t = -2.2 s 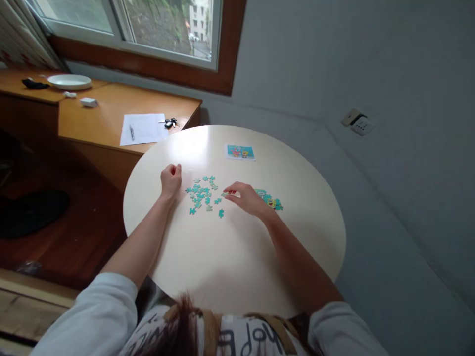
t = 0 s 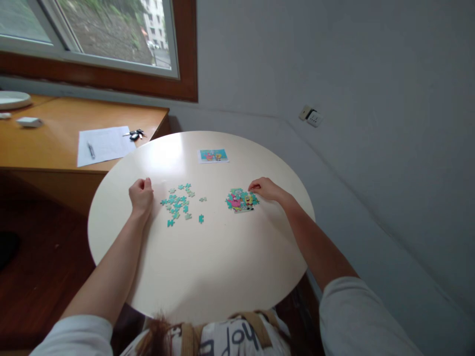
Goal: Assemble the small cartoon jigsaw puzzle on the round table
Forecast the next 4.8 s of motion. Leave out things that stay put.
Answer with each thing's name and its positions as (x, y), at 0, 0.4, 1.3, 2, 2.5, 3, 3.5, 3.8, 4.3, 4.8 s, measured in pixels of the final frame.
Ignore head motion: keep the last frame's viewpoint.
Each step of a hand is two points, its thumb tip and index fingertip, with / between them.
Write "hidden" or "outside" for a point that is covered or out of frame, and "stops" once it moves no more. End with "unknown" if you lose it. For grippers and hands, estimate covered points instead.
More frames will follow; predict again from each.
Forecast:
right hand: (251, 192)/(248, 193) (252, 193)/(247, 194) (251, 195)/(246, 193) (251, 195)/(244, 190) (251, 195)/(244, 190) (251, 196)/(246, 188) (248, 166)/(248, 155) (233, 179)/(236, 165) (233, 185)/(237, 175) (238, 164)/(238, 154)

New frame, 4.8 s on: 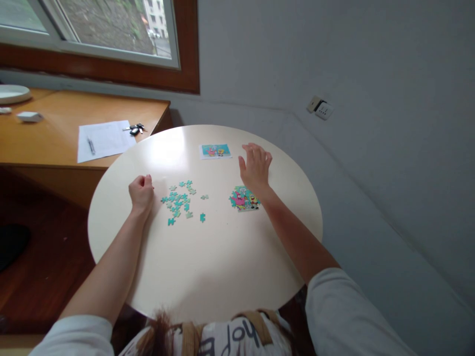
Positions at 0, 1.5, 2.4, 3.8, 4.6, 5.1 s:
right hand: (240, 160)/(241, 149) (231, 172)/(241, 183) (224, 182)/(240, 186) unknown

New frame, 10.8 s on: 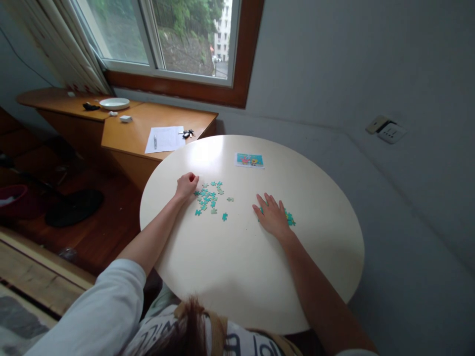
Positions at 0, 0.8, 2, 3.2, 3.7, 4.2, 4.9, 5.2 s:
pale green jigsaw piece: (206, 185) (206, 185) (205, 185) (205, 185) (214, 172) (253, 202) stops
left hand: (198, 177)/(195, 182) (198, 178)/(199, 180) (208, 187)/(204, 185) (204, 188)/(203, 184) (216, 173)/(214, 171) (255, 201)/(246, 200) (258, 207)/(252, 203) (257, 205)/(250, 201)
right hand: (255, 206)/(258, 196) (258, 204)/(259, 195) (266, 200)/(266, 189) (278, 197)/(284, 183) (276, 198)/(279, 186) (270, 198)/(264, 197) (257, 206)/(251, 202) (254, 205)/(252, 203)

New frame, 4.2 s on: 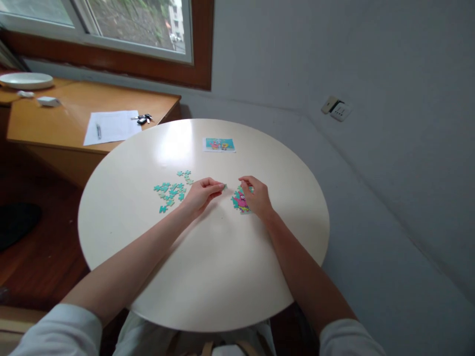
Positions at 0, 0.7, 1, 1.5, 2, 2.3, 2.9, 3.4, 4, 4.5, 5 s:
pale green jigsaw piece: (224, 187) (229, 190) (226, 189) (231, 188) (231, 189) (231, 189) (243, 183) (242, 184) (241, 186) stops
left hand: (227, 186)/(218, 187) (231, 192)/(224, 189) (230, 190)/(222, 188) (229, 192)/(225, 192) (227, 192)/(227, 194) (228, 193)/(227, 194) (230, 207)/(233, 210) (231, 209)/(232, 213) stops
right hand: (243, 182)/(237, 181) (230, 191)/(223, 188) (227, 191)/(225, 189) (232, 186)/(234, 187) (232, 187)/(234, 189) (233, 186)/(235, 189) (242, 180)/(242, 183) (241, 180)/(241, 184) (240, 180)/(240, 185) stops

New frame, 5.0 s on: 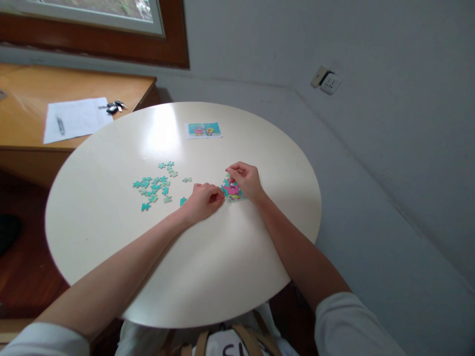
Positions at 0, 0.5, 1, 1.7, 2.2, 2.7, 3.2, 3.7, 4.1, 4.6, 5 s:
pale green jigsaw piece: (227, 174) (227, 173) (226, 174) (227, 174) (226, 174) (226, 174) (227, 174) (227, 173) (239, 164) (248, 159) (245, 163)
left hand: (220, 199)/(221, 204) (220, 199)/(220, 204) (219, 200)/(220, 204) (219, 201)/(219, 205) (217, 200)/(226, 202) (220, 202)/(227, 202) (221, 204)/(228, 206) (219, 203)/(227, 202) (221, 204)/(229, 203) (194, 175)/(203, 169) (164, 156)/(172, 154)
right hand: (225, 168)/(228, 175) (225, 169)/(228, 175) (225, 169)/(228, 175) (225, 169)/(228, 175) (225, 169)/(228, 175) (224, 169)/(228, 175) (225, 169)/(229, 175) (226, 168)/(229, 174) (238, 162)/(238, 167) (248, 158)/(246, 160) (246, 163)/(245, 164)

